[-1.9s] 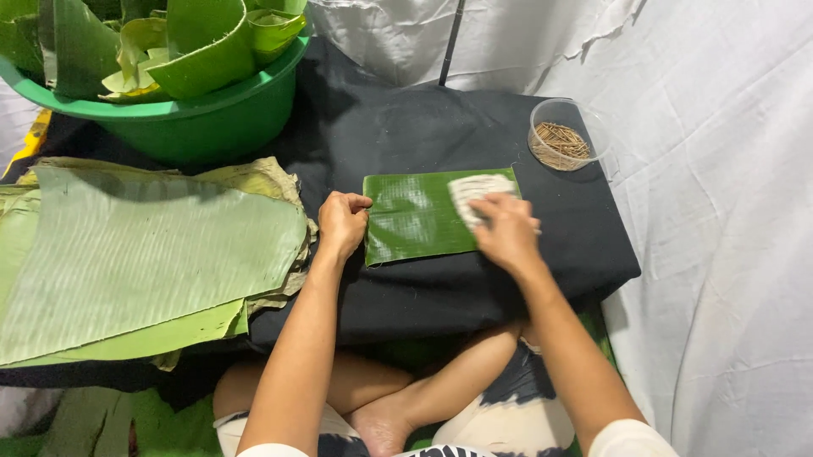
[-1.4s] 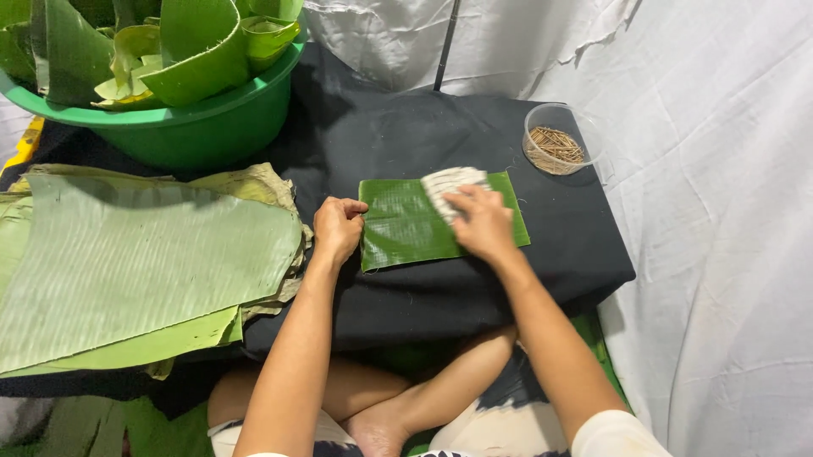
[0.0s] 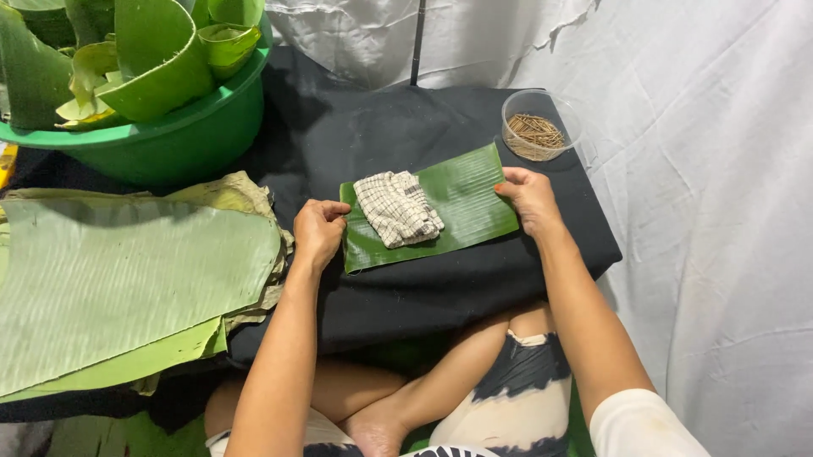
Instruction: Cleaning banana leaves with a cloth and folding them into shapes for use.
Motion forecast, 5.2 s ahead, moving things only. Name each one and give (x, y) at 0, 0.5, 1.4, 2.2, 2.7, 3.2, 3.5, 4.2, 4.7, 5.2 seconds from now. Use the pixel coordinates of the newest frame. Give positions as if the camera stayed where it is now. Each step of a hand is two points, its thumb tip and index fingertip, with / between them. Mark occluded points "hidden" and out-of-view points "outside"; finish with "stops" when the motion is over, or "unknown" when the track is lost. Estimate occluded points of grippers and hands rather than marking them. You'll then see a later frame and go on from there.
dark green banana leaf piece: (434, 209) (425, 216) (425, 212) (429, 211) (423, 214) (424, 213) (422, 217) (428, 211) (411, 208) (401, 203)
white checkered cloth: (398, 208) (426, 205) (414, 210) (396, 215) (450, 209) (453, 204) (489, 198) (512, 187) (542, 192) (542, 192)
left hand: (343, 223)/(348, 210) (440, 222)/(425, 191) (426, 229)/(413, 200) (405, 237)/(398, 207) (451, 233)/(446, 204) (452, 229)/(443, 198) (478, 220)/(466, 185) (373, 231)/(362, 202) (345, 212)/(336, 179) (341, 196)/(341, 178)
right hand: (491, 188)/(496, 171) (496, 196)/(495, 175) (498, 198)/(496, 176) (502, 199)/(500, 176) (501, 200)/(500, 175) (500, 199)/(500, 175) (501, 196)/(500, 176) (498, 205)/(505, 182) (485, 187)/(490, 160) (476, 187)/(475, 174)

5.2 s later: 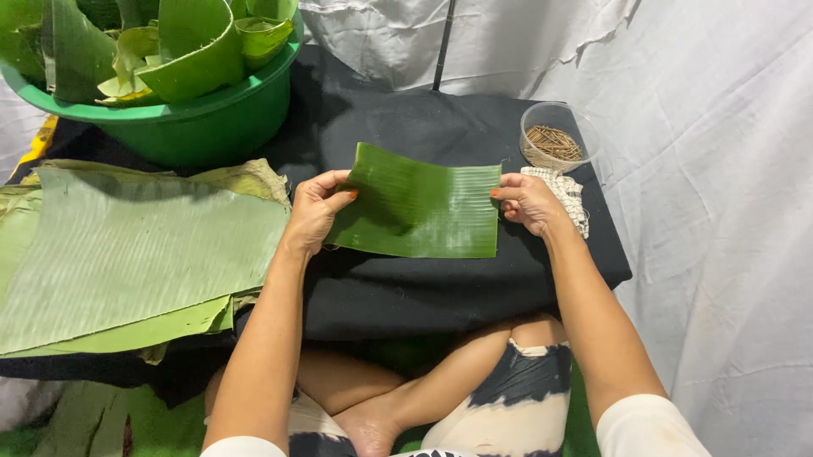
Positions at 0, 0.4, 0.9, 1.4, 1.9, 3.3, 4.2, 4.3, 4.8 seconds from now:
dark green banana leaf piece: (417, 206) (433, 179) (425, 201) (410, 180) (398, 181) (411, 231) (419, 225) (420, 222) (425, 220)
left hand: (359, 194)/(361, 177) (344, 186)/(347, 172) (343, 201)/(361, 187) (367, 207)/(358, 183) (365, 210)/(353, 181) (373, 212)/(392, 199) (374, 203)/(375, 190) stops
right hand: (492, 196)/(493, 182) (522, 171)/(527, 158) (506, 210)/(504, 197) (465, 234)/(458, 234) (462, 233)/(456, 214) (503, 159)/(470, 193) (462, 201)/(456, 208) (464, 199)/(454, 201) (463, 193)/(457, 182)

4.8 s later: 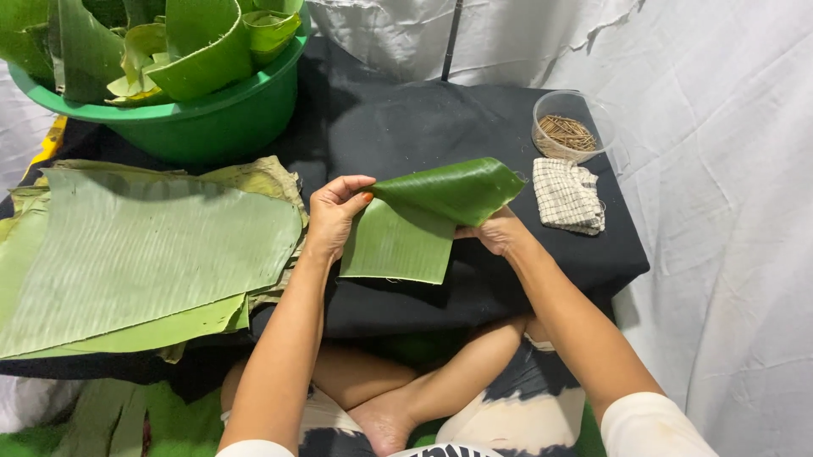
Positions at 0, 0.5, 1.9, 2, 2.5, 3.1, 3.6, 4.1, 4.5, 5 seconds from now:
dark green banana leaf piece: (426, 213) (436, 236) (456, 222) (457, 221) (446, 186) (427, 167) (439, 181) (433, 176) (430, 185) (449, 178)
left hand: (374, 196)/(371, 180) (384, 198)/(388, 194) (434, 244)/(440, 200) (443, 258)/(453, 206) (422, 196)/(430, 177) (431, 220)/(392, 165) (437, 214)/(421, 163) (445, 210)/(405, 159) (445, 186)/(420, 177) (465, 201)/(472, 184)
right hand: (463, 184)/(458, 173) (446, 213)/(446, 199) (482, 190)/(476, 169) (479, 188)/(473, 173) (476, 175)/(488, 140) (449, 193)/(466, 174) (448, 206)/(450, 178) (456, 210)/(450, 177) (467, 206)/(466, 185) (499, 192)/(500, 181)

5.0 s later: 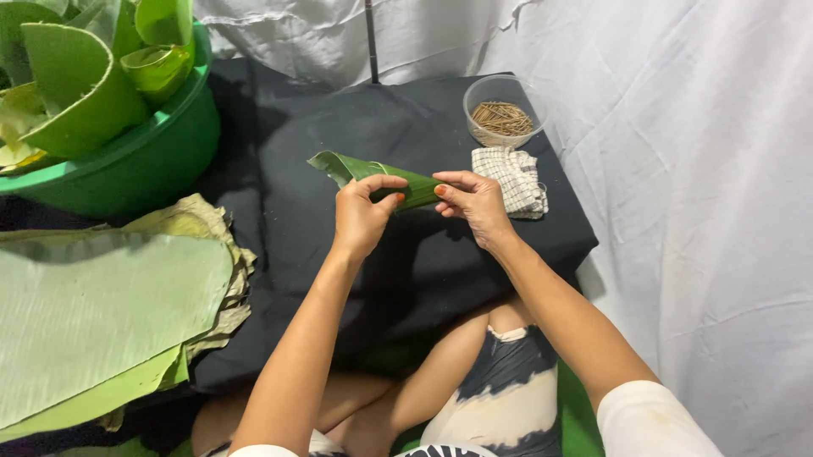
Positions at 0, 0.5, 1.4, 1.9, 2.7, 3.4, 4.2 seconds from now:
dark green banana leaf piece: (385, 182) (422, 151) (437, 128) stops
left hand: (404, 201)/(407, 184) (437, 159)/(435, 133) (446, 131)/(445, 109) (445, 133)/(443, 109) stops
right hand: (438, 187)/(439, 175) (490, 141)/(487, 131) (500, 147)/(498, 145) (511, 132)/(510, 133) (514, 100)/(507, 89) (505, 144)/(506, 142) (511, 118)/(506, 105)

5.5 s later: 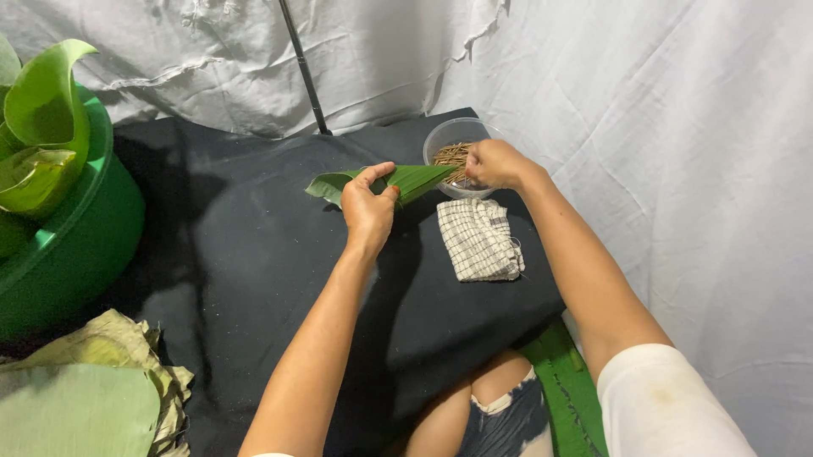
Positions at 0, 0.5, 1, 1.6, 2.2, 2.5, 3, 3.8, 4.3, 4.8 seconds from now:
small wooden pin: hidden hidden hidden hidden hidden (457, 152) (410, 189) stops
right hand: (470, 170)/(476, 177) (457, 192)/(450, 183) (453, 186)/(442, 181) (452, 184)/(444, 181) (450, 182)/(453, 177) (463, 156)/(456, 149) (421, 194)/(416, 191) (416, 194)/(415, 187) (414, 193)/(418, 184) (417, 194)/(423, 184)

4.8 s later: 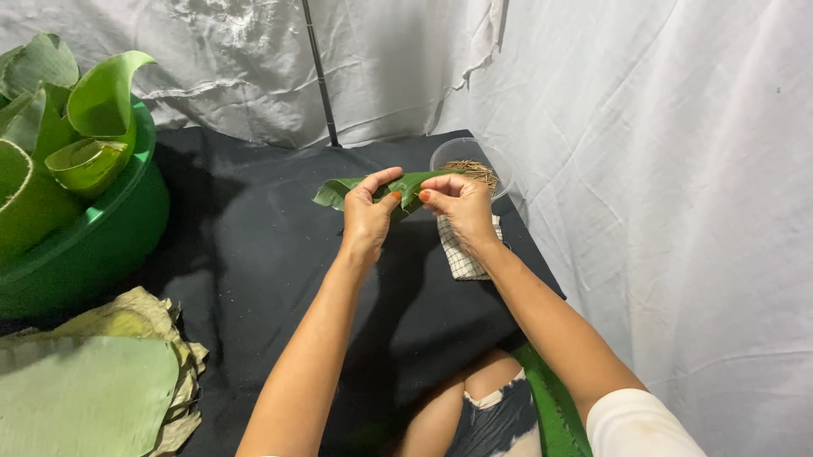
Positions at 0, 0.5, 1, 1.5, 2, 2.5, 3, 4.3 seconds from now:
dark green banana leaf piece: (391, 192) (374, 204) (346, 216) (310, 222) (278, 245) (277, 255) (273, 233) (305, 239)
small wooden pin: (413, 196) (387, 211) hidden hidden hidden hidden hidden hidden
left hand: (398, 198)/(397, 169) (369, 216)/(363, 166) (314, 228)/(327, 196) (305, 266)/(265, 232) (279, 269)/(255, 249) (275, 255)/(232, 239) (319, 261)/(282, 220) (307, 285)/(281, 240)
right hand: (419, 194)/(425, 185) (443, 193)/(441, 183) (406, 244)/(409, 228) (377, 255)/(388, 248) (374, 264)/(381, 255) (347, 276)/(351, 257) (333, 285)/(343, 257) (323, 207)/(331, 206)

